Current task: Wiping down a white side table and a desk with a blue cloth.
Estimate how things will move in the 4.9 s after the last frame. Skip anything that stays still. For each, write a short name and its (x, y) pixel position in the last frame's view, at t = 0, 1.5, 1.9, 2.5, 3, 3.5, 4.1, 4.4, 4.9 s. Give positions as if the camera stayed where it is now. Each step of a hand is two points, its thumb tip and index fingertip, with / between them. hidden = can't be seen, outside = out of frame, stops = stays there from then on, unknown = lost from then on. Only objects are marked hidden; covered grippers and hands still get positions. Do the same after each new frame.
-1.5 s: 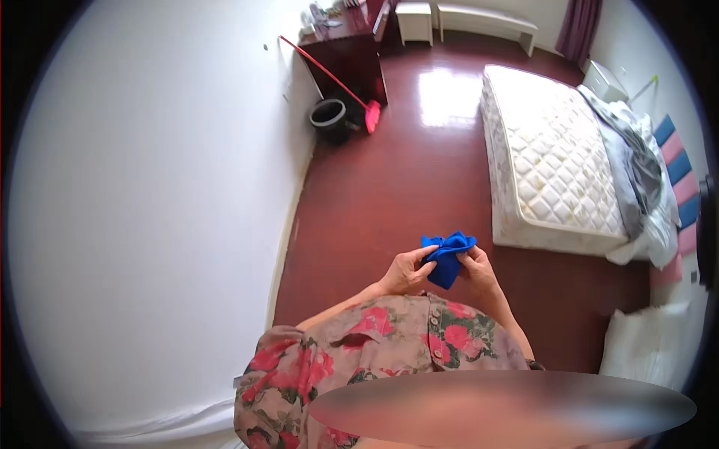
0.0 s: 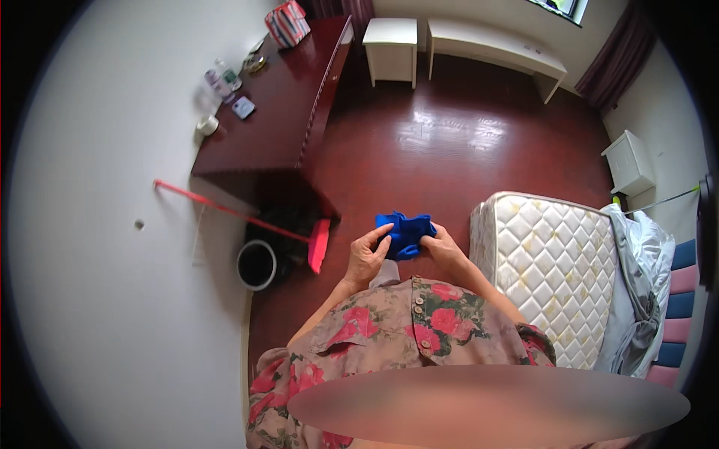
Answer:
blue cloth: (404, 235) (437, 34) (422, 28) (419, 21) (392, 25) (384, 25) (351, 34) (359, 33) (353, 39)
left hand: (390, 238)/(392, 227) (430, 33)/(431, 32) (416, 27)/(415, 27) (400, 31)/(395, 32) (376, 41)/(365, 41) (366, 44)/(354, 43) unknown
right hand: (422, 241)/(410, 231) (440, 32)/(439, 34) (428, 27)/(424, 29) (419, 19)/(417, 21) (395, 28)/(393, 26) (387, 32)/(382, 27) (354, 41)/(350, 37) (364, 36)/(360, 33) (360, 43)/(352, 39)

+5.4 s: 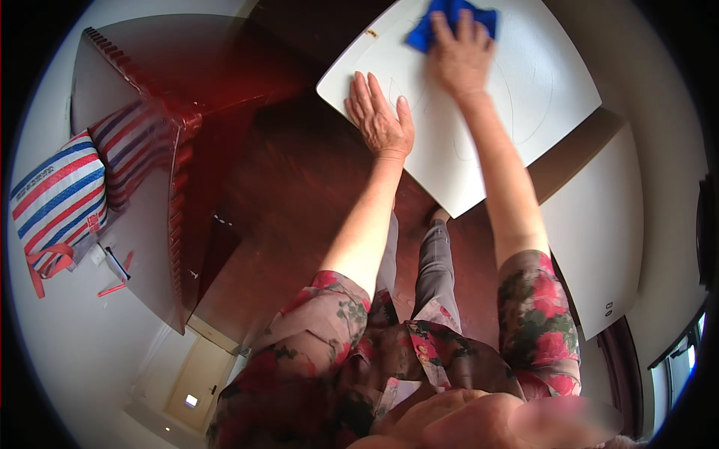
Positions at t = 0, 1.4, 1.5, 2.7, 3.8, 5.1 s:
blue cloth: (452, 22) (574, 98) (560, 105) (464, 194) (451, 250) (457, 299)
white side table: (466, 90) (466, 90) (466, 90) (434, 93) (384, 167) (425, 231)
left hand: (405, 99)/(369, 75) (434, 91)/(406, 61) (431, 90)/(404, 61) (370, 74)/(323, 68) (340, 226)/(314, 226) (453, 277)/(458, 262)
right hand: (438, 43)/(438, 14) (553, 106)/(566, 90) (544, 115)/(556, 101) (473, 192)/(476, 186) (451, 253)/(459, 246) (446, 308)/(456, 302)

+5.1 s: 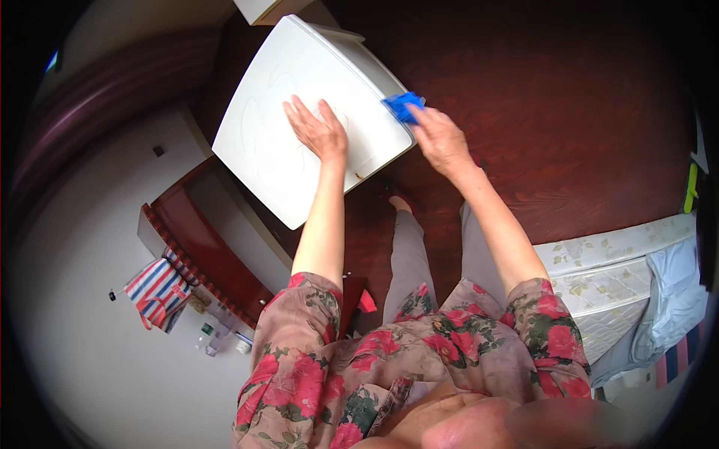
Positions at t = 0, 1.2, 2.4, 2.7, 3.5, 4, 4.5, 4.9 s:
blue cloth: (403, 107) (350, 60) (394, 99) (401, 97) (346, 46) (317, 35) (361, 46) (406, 88)
right hand: (419, 129)/(414, 109) (354, 79)/(351, 57) (398, 106)/(390, 110) (400, 102)/(393, 112) (349, 48)/(345, 41) (326, 43)/(320, 28) (367, 48)/(366, 42) (405, 90)/(404, 86)

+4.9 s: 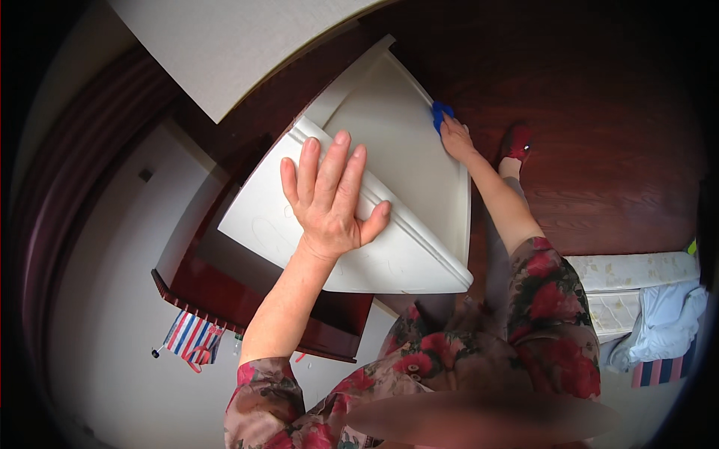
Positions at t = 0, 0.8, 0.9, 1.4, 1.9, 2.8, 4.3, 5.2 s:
blue cloth: (442, 114) (383, 115) (405, 102) (460, 141) (474, 232) hidden (444, 255) (362, 285)
left hand: (384, 197)/(359, 149) (376, 188)/(355, 141) (383, 186)/(363, 139) (377, 184)/(360, 137) (372, 168)/(357, 127) (335, 188)/(308, 136) (381, 233)/(341, 210) (357, 288)/(373, 272)
right hand: (441, 120)/(439, 108) (392, 134)/(383, 109) (410, 119)/(404, 99) (458, 146)/(457, 137) (477, 240)/(472, 229) (391, 194)/(382, 196) (444, 256)/(440, 256) (371, 299)/(364, 293)

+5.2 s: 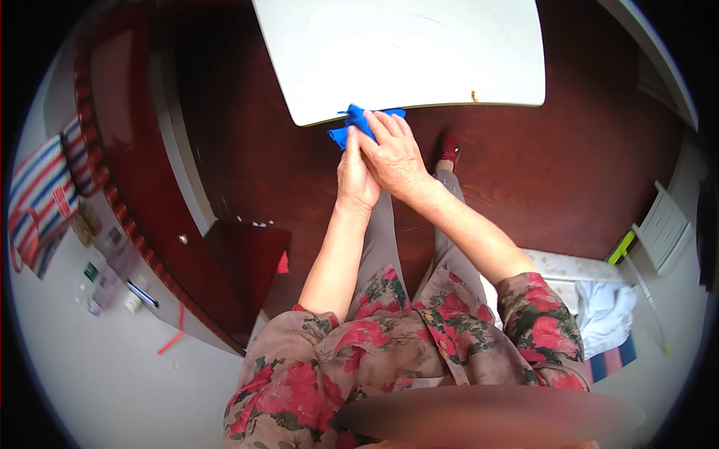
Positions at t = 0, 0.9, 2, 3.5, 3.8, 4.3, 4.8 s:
blue cloth: (357, 123) (300, 40) (343, 91) (350, 137) (430, 155) (462, 142) (466, 141)
left hand: (347, 129)/(370, 120) (298, 46)/(317, 57) (338, 108)/(343, 88) (346, 143)/(372, 145) (432, 164)/(449, 160) (447, 152)/(451, 128) (467, 142)/(458, 132)
right hand: (366, 148)/(360, 132) (349, 19)/(326, 7) (419, 82)/(390, 66) (394, 82)/(363, 71) (458, 101)/(430, 94) (512, 129)/(484, 114) (503, 130)/(474, 115)

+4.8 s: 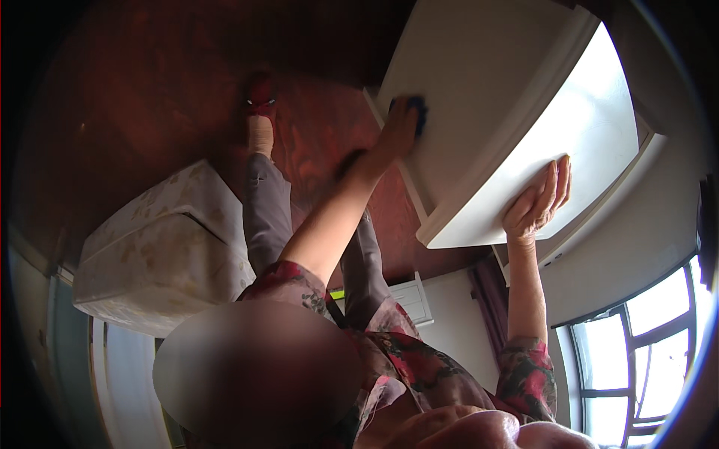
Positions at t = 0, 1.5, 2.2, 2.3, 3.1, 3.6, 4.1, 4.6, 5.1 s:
blue cloth: (412, 114) (473, 40) outside outside (404, 126) (388, 165) (397, 186) (506, 238) (508, 218)
left hand: (415, 117)/(415, 99) (469, 40)/(467, 39) outside outside (387, 148)/(394, 123) (385, 178)/(392, 162) (389, 205)/(402, 195) (493, 222)/(481, 208) (527, 200)/(549, 189)
right hand: (535, 191)/(553, 161) (540, 142)/(548, 105) (536, 173)/(542, 135) (534, 172)/(539, 134) (526, 136)/(534, 91) (519, 114)/(537, 74) (455, 186)/(482, 168) (489, 243)/(513, 239) (498, 213)/(514, 217)

